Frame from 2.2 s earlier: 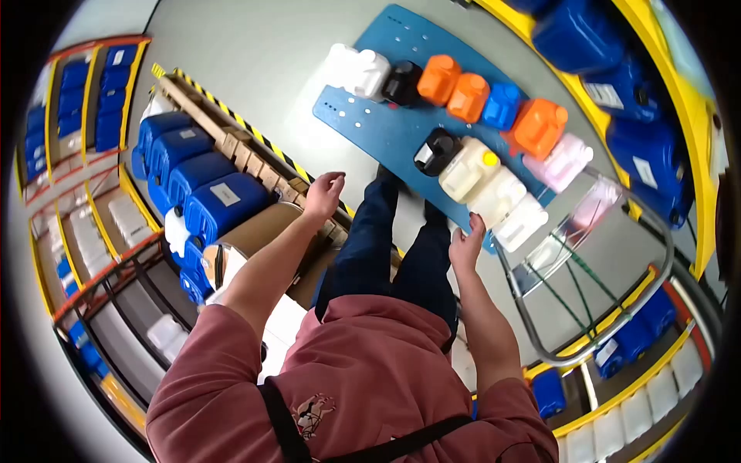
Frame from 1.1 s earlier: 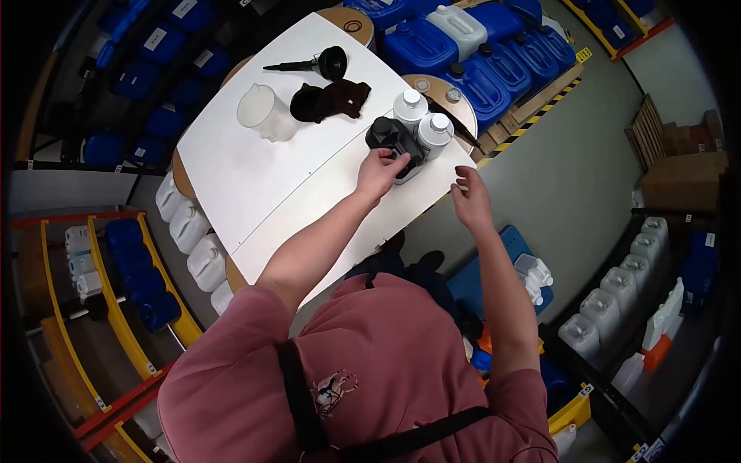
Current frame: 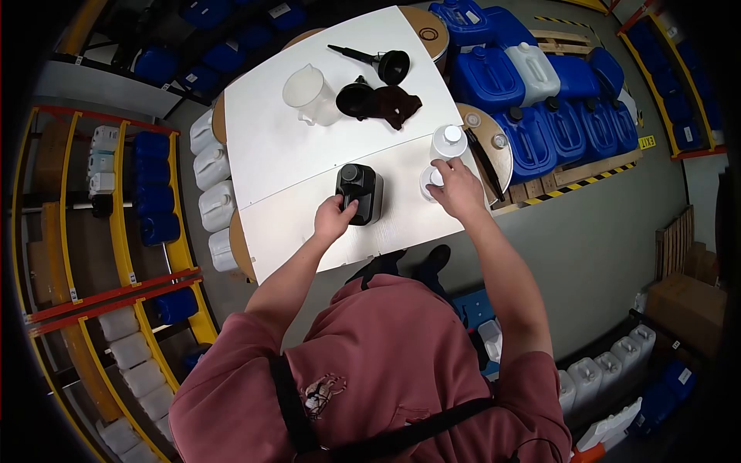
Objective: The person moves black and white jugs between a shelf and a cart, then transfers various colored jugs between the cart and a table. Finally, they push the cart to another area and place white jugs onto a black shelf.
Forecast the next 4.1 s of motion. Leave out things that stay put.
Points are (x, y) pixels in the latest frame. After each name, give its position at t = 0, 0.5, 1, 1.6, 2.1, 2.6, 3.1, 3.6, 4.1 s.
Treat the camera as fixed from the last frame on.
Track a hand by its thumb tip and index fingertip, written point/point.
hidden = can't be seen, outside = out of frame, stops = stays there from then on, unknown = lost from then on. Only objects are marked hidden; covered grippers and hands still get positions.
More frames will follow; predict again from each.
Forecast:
black plastic jug: (360, 193) (357, 195) (357, 214) (452, 292) (465, 345) (459, 347) (450, 351) stops
white round bottle: (449, 144) (435, 145) (409, 155) stops
left hand: (356, 203)/(345, 213) (354, 207)/(345, 214) (346, 230)/(339, 226) (424, 295)/(432, 285) (438, 308)/(441, 303) (437, 312)/(439, 310) (418, 323)/(418, 319) (360, 341)/(362, 335) (313, 358)/(316, 353)
right hand: (434, 185)/(438, 166) (434, 142)/(442, 129) (414, 159)/(418, 141) (448, 309)/(467, 300) (462, 353)/(470, 355) (455, 357)/(459, 360) (426, 390)/(434, 389) (331, 457)/outside (337, 449)/(343, 451)

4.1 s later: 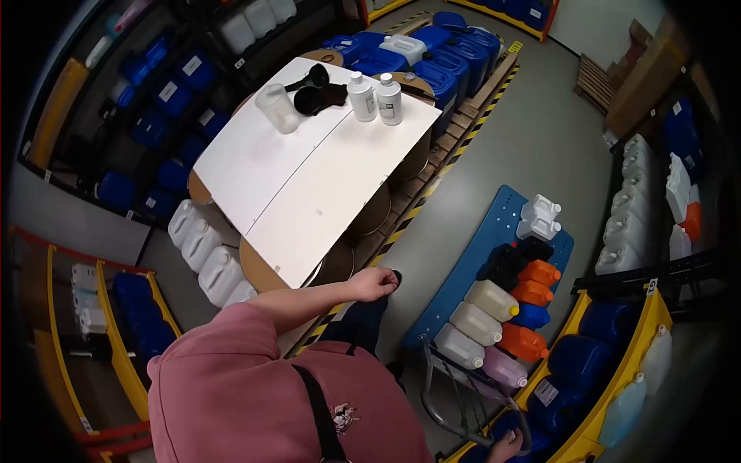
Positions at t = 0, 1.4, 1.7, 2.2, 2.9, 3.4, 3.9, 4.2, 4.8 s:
blue platform cart: (492, 289) (533, 391) (549, 369) (584, 285) (610, 181) (618, 137) (617, 112) (617, 103) (620, 98)
left hand: (394, 291)/(394, 287) (477, 419)/(458, 417) (492, 391)/(473, 393) (545, 308)/(528, 311) (587, 186)/(572, 190) (604, 148)/(594, 150) (612, 124)/(603, 131) (604, 110)/(598, 117) (614, 107)/(611, 115)
right hand: (511, 425)/(518, 424) (507, 441)/(517, 440) (521, 422)/(531, 420) (568, 353)/(578, 350) (614, 239)/(620, 238) (627, 193)/(631, 192) (639, 166)/(640, 165) (637, 149)/(638, 148) (646, 138)/(645, 137)

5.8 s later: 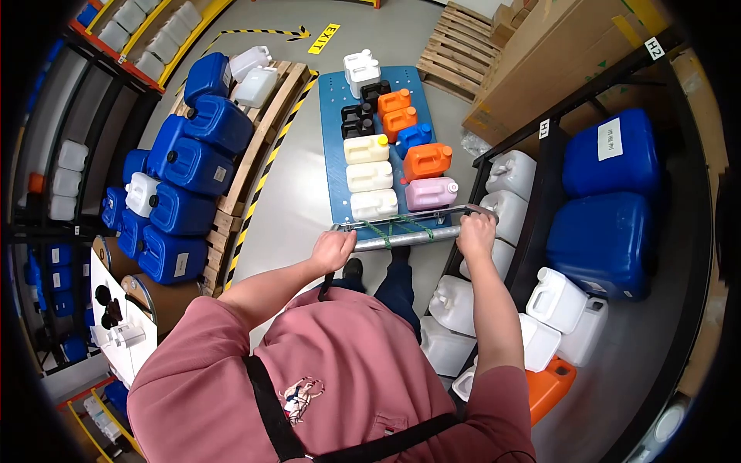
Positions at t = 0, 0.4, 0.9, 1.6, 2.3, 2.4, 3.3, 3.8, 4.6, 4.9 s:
blue platform cart: (382, 153) (380, 126) (358, 74) (353, 42) (343, 5) (342, 2) outside outside outside outside
left hand: (354, 233)/(345, 249) (342, 201)/(337, 220) (317, 116)/(316, 135) (306, 67)/(305, 83) (304, 22)/(303, 35) (303, 19)/(303, 31) (325, 11)/(326, 22) outside/(327, 5) outside outside
right hand: (467, 231)/(466, 227) (458, 204)/(457, 199) (433, 119)/(431, 116) (412, 69)/(410, 67) (391, 23)/(391, 23) (390, 20)/(389, 20) (408, 10)/(407, 9) outside outside outside

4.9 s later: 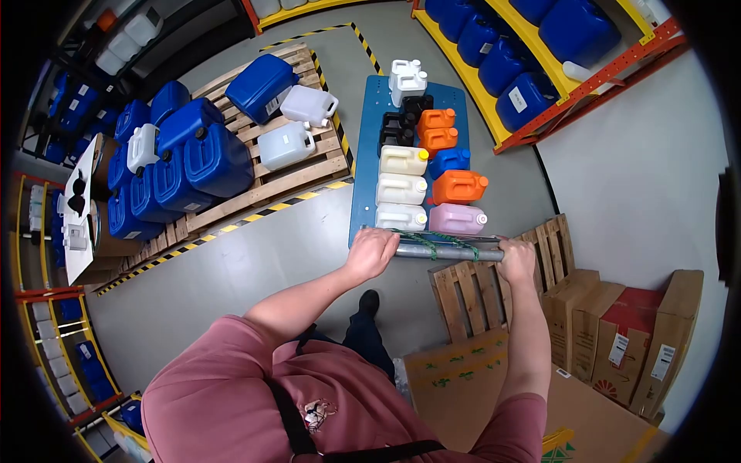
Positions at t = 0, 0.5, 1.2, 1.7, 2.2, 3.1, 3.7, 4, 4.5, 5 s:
blue platform cart: (415, 164) (428, 130) (439, 72) (443, 28) (431, 6) outside (391, 5) (388, 5) (404, 88) (404, 88)
left hand: (396, 237)/(387, 248) (439, 199)/(425, 208) (463, 133)/(448, 138) (472, 67)/(457, 77) (454, 31)/(441, 41) (405, 3)/(396, 11) (276, 107)/(276, 119) (301, 46)/(298, 55) (303, 16)/(300, 23) outside/(300, 0)
right hand: (505, 258)/(501, 251) (532, 207)/(531, 206) (540, 136)/(538, 133) (534, 79)/(531, 66) (515, 45)/(512, 40) (478, 5)/(476, 5) (486, 12)/(485, 10) (486, 12)/(485, 10) (495, 21)/(497, 22) (388, 10)/(395, 13)

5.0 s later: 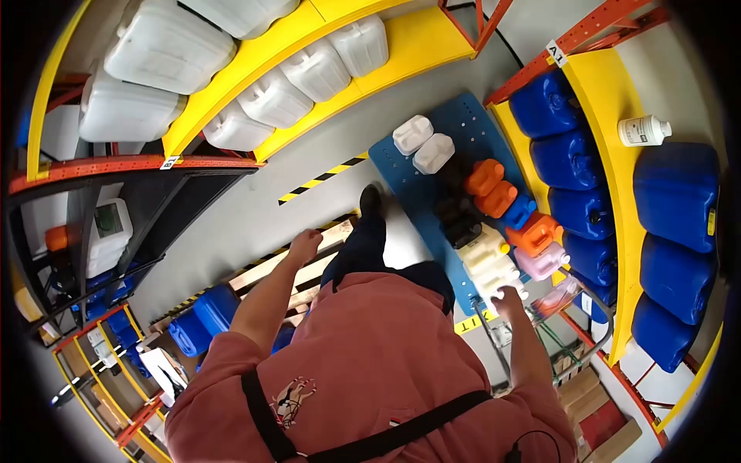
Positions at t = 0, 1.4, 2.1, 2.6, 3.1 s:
white plastic jug: (412, 134) (337, 131) (171, 257) (92, 309) (48, 269)
white plastic jug: (434, 154) (419, 140) (167, 174) (88, 233) (71, 245)
left hand: (321, 237)/(318, 235) (334, 136)/(327, 137) (163, 276)/(168, 279) (95, 338)/(98, 336) (44, 282)/(46, 281)
right hand: (491, 299)/(499, 290) (429, 142)/(437, 137) (144, 172)/(143, 161) (62, 226)/(66, 221) (48, 247)/(52, 238)

